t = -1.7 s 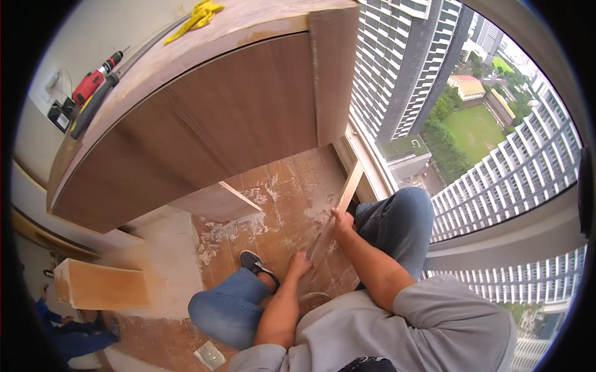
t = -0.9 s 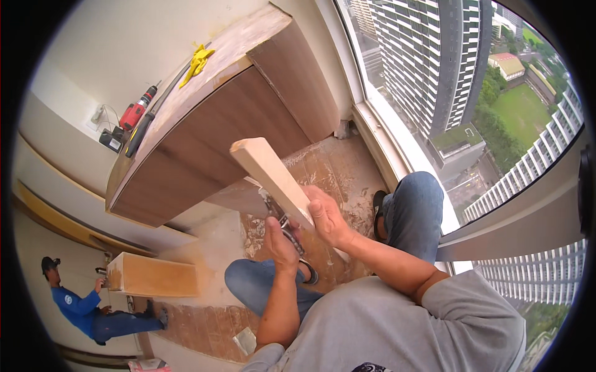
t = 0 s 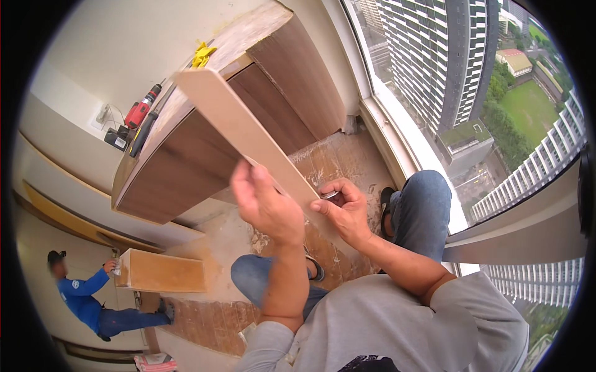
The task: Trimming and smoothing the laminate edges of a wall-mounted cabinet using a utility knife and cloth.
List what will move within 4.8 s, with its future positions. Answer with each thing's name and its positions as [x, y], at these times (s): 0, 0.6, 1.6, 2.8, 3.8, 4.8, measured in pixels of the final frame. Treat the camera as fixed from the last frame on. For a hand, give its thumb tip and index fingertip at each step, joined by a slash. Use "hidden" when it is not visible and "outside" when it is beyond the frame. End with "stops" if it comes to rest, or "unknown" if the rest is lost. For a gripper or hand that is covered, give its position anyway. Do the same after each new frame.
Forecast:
long light wooden strip: [265, 158] [251, 88] [241, 92] [244, 91] [246, 92] [241, 83]
metal utility knife: [329, 195] [336, 160] stops
left hand: [255, 165]/[251, 152] [236, 48]/[215, 54] [215, 58]/[196, 62] [218, 56]/[200, 58] [219, 55]/[201, 59] [255, 90]/[238, 68]
right hand: [313, 199]/[322, 189] [321, 166]/[333, 156] stops

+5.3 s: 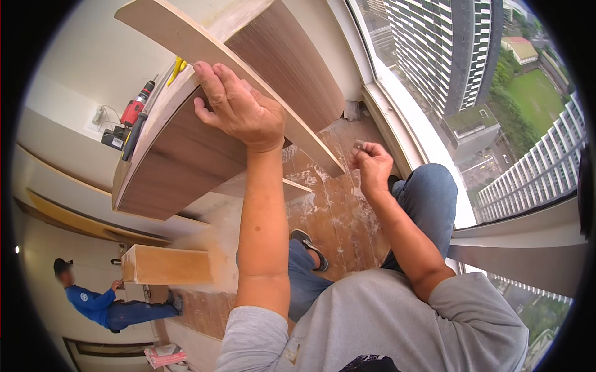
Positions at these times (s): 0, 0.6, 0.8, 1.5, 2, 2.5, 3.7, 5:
long light wooden strip: [244, 82] [257, 88] [260, 86] [254, 82] [251, 83] [265, 98] [261, 90] [264, 93]
metal utility knife: [359, 149] [352, 239] [358, 230] [341, 140] [363, 203] [274, 70] [311, 126] [309, 123]
right hand: [355, 146]/[357, 146] [350, 234]/[348, 239] [353, 225]/[352, 232] [328, 128]/[328, 132] [352, 189]/[350, 182] [287, 89]/[297, 87] [320, 145]/[326, 139] [316, 140]/[324, 136]

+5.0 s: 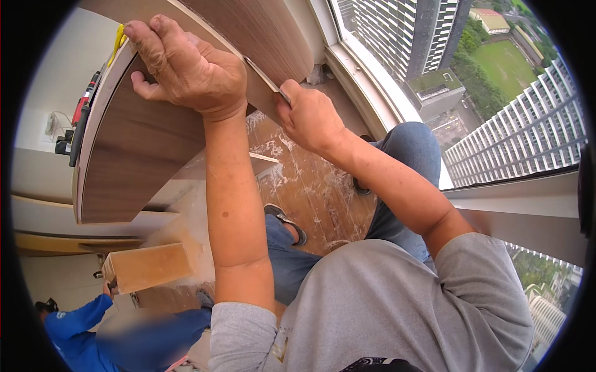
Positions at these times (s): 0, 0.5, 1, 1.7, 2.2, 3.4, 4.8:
long light wooden strip: [214, 48] [219, 49] [190, 28] [198, 33] [201, 35] [205, 40] [197, 34]
metal utility knife: [272, 84] [316, 127] [245, 41] [214, 23] [246, 52] [289, 96] [231, 46]
right hand: [281, 102]/[290, 97] [313, 133]/[322, 136] [250, 57]/[266, 67] [239, 54]/[210, 3] [266, 86]/[246, 42] [310, 118]/[291, 83] [255, 79]/[244, 23]

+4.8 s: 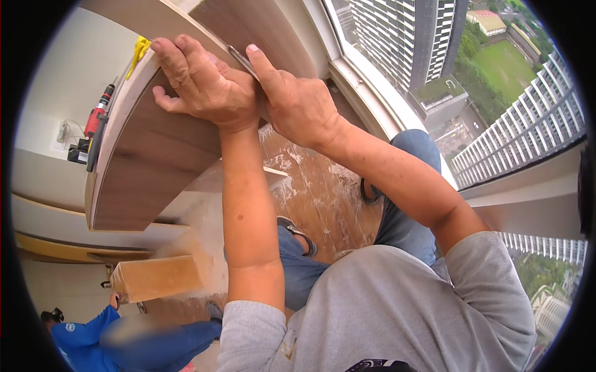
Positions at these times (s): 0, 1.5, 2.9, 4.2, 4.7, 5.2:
long light wooden strip: [216, 54] [234, 66] [225, 65] [223, 65] [232, 69] [227, 69]
metal utility knife: [246, 65] [318, 138] [318, 132] [317, 126] [322, 120] [280, 101]
left hand: [210, 52]/[186, 31] [213, 53]/[191, 30] [209, 51]/[184, 32] [246, 75]/[216, 55] [243, 81]/[220, 61] [245, 82]/[220, 63]
right hand: [268, 96]/[258, 44] [330, 150]/[332, 143] [299, 129]/[311, 126] [300, 127]/[312, 117] [324, 121]/[324, 113] [296, 122]/[300, 112]

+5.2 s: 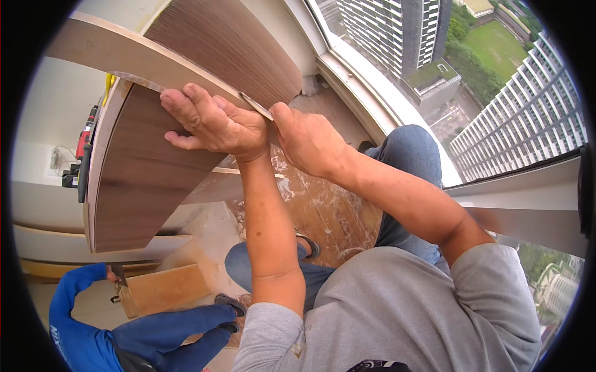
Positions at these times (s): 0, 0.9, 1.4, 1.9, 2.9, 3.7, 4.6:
long light wooden strip: [197, 84] [175, 78] [191, 81] [176, 78] [181, 115] hidden [329, 219]
metal utility knife: [261, 109] [270, 111] [261, 107] [230, 80] [345, 134] [364, 172] [349, 175]
left hand: [218, 95]/[189, 79] [216, 91]/[191, 76] [212, 96]/[187, 78] [218, 94]/[190, 79] [235, 119]/[176, 136] [314, 161]/[305, 162] [227, 91]/[238, 114]
right hand: [281, 129]/[284, 118] [285, 127]/[294, 121] [278, 125]/[285, 115] [251, 100]/[259, 91] [333, 136]/[338, 135] [353, 161]/[356, 158] [336, 168]/[342, 167]

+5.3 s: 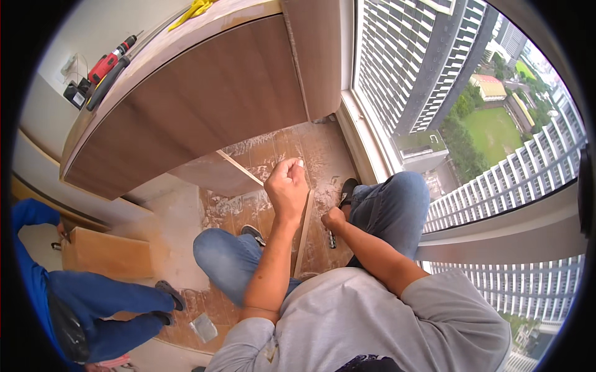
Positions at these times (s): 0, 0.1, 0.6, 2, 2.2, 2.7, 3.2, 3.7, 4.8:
metal utility knife: [330, 228] [331, 225] [326, 222] [317, 219] [317, 219] [317, 218] [319, 218] [320, 220] [323, 221]
left hand: [296, 163]/[294, 163] [297, 156]/[296, 156] [281, 66]/[276, 91] [274, 69]/[278, 88] [276, 68]/[281, 93] [272, 64]/[276, 85] [220, 91]/[230, 111] [218, 87]/[230, 98] [184, 15]/[187, 10]
right hand: [322, 218]/[325, 218] [325, 218]/[329, 216] [316, 221]/[326, 215] [308, 219]/[318, 212] [309, 220]/[319, 213] [309, 218]/[317, 211] [309, 219]/[318, 211] [313, 219]/[319, 211] [315, 221]/[322, 214]

